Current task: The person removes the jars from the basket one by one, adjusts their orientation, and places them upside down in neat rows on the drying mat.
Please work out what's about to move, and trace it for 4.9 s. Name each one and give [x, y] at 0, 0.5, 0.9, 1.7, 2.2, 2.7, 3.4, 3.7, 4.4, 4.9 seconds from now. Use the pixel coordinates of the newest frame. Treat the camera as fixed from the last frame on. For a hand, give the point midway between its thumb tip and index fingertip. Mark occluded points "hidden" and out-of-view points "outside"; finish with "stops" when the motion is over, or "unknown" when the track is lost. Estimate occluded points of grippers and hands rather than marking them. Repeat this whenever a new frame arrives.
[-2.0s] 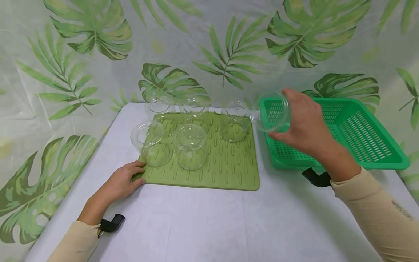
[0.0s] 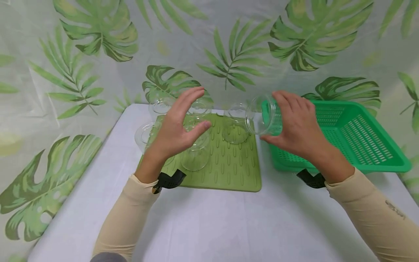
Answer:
clear plastic jar: [262, 116] [253, 122] [247, 128] [236, 132] [233, 133] [235, 136] [245, 136] [250, 136] [252, 135] [260, 129]
left hand: [211, 107] [239, 124] [247, 129] [245, 132] [242, 134] [240, 137] [232, 138] [230, 136] [229, 131] [214, 132]
right hand: [271, 118] [261, 125] [255, 131] [245, 134] [243, 136] [247, 140] [263, 136] [267, 134] [270, 131] [279, 126]

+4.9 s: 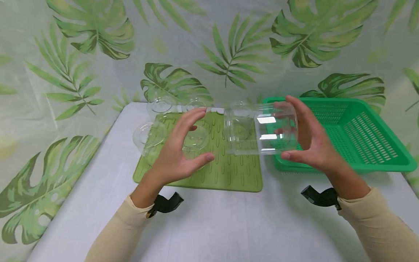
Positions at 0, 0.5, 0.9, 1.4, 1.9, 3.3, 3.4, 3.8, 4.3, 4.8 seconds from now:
clear plastic jar: [261, 129] [275, 127] [279, 130] [281, 132] [279, 135] [268, 137] [266, 137] [254, 140] [243, 145] [242, 148]
left hand: [214, 133] [166, 147] [145, 155] [142, 165] [148, 169] [150, 174] stops
right hand: [281, 126] [297, 126] [303, 129] [305, 131] [302, 132] [279, 135] [277, 136] [261, 136] [247, 138] [245, 141]

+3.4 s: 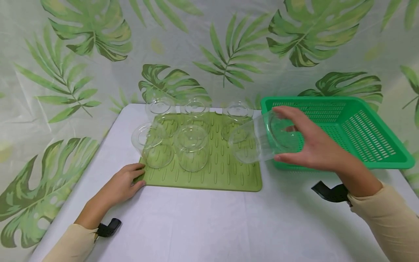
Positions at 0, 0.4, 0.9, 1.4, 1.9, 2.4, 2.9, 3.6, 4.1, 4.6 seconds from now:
clear plastic jar: [264, 137] [253, 140] [242, 144] [241, 148] [237, 150] stops
right hand: [275, 135] [259, 135] [246, 138] [244, 141] [240, 143] [237, 143] [238, 142] [237, 143] [240, 143] [271, 144]

